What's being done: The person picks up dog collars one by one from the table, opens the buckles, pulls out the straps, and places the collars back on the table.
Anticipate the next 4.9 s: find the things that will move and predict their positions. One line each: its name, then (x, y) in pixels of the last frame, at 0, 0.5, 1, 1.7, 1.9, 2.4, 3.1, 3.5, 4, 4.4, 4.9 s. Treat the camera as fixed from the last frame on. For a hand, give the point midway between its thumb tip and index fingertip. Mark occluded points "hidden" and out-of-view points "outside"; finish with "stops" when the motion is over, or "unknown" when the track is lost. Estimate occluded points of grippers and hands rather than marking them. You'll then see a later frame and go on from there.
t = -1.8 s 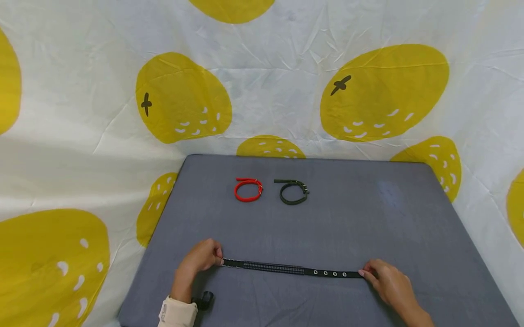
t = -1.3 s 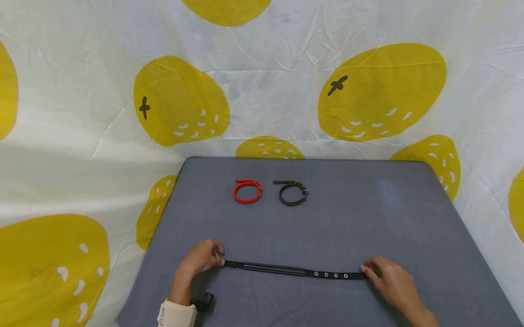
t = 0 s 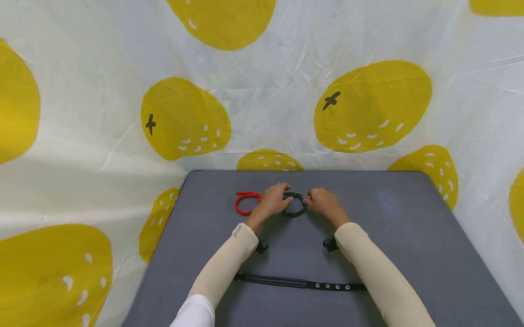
olive green dog collar: (294, 205) (293, 206) (295, 213) (289, 213) (289, 217) stops
left hand: (297, 194) (293, 197) (293, 205) (294, 203) (294, 208) (295, 217) (295, 213) (295, 215) stops
right hand: (312, 200) (308, 202) (310, 205) (307, 205) (307, 209) (302, 218) (304, 216) (304, 219) (305, 220) (307, 218) (303, 221)

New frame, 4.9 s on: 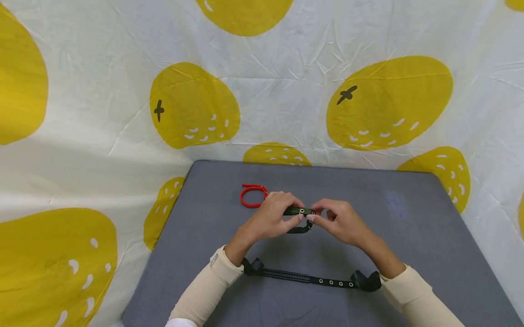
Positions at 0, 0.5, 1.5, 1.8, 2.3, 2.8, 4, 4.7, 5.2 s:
right hand: (314, 219) (322, 214) (326, 215) (319, 220) (322, 220) (316, 220) (318, 225) stops

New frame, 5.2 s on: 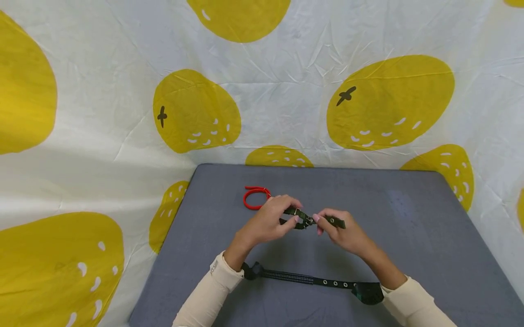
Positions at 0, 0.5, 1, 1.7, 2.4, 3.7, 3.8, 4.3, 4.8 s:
left hand: (306, 216) (309, 221) (310, 224) (314, 223) (313, 227) (306, 221) (307, 220) (308, 212) (308, 218)
right hand: (322, 225) (318, 224) (317, 223) (321, 225) (318, 228) (314, 223) (314, 222) (315, 215) (319, 212)

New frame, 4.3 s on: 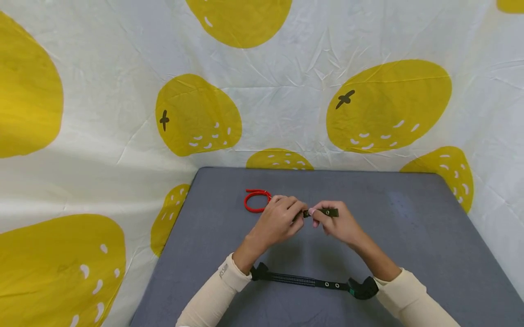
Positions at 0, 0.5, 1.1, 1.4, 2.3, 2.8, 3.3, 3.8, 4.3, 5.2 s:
olive green dog collar: (306, 213) (303, 218) (297, 212) (294, 214) (295, 216) (294, 219) (294, 219) (296, 222) (294, 224) (294, 230)
left hand: (308, 214) (308, 220) (305, 213) (303, 211) (297, 204) (298, 208) (294, 205) (300, 211) (295, 207) (301, 213)

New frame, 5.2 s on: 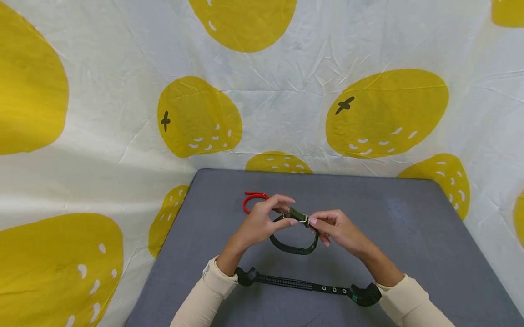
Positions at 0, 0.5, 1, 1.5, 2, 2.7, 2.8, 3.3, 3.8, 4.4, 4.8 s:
olive green dog collar: (294, 232) (296, 234) (298, 234) (301, 231) (304, 230) (307, 239) (307, 240) (308, 231) (304, 233) (301, 232) (303, 242)
left hand: (301, 215) (307, 228) (309, 229) (307, 225) (305, 223) (300, 223) (299, 223) (289, 218) (274, 214) (258, 215) (256, 228)
right hand: (315, 226) (312, 230) (315, 225) (318, 224) (321, 222) (330, 222) (333, 221) (343, 215) (345, 216) (354, 215) (360, 226)

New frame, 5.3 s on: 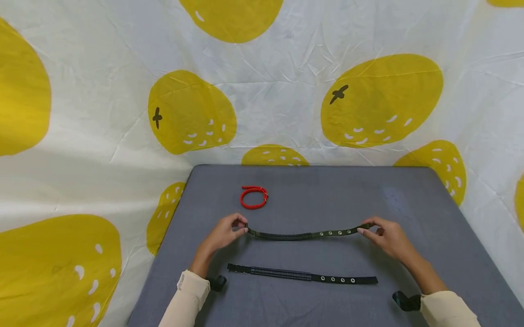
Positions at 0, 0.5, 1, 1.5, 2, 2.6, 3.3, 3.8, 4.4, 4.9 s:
left hand: (252, 228) (250, 232) (248, 235) (244, 236) (243, 236) (243, 235) (244, 235) (250, 215) (260, 197) (255, 193)
right hand: (367, 231) (371, 246) (372, 248) (371, 251) (370, 249) (370, 248) (369, 246) (353, 238) (331, 237) (327, 237)

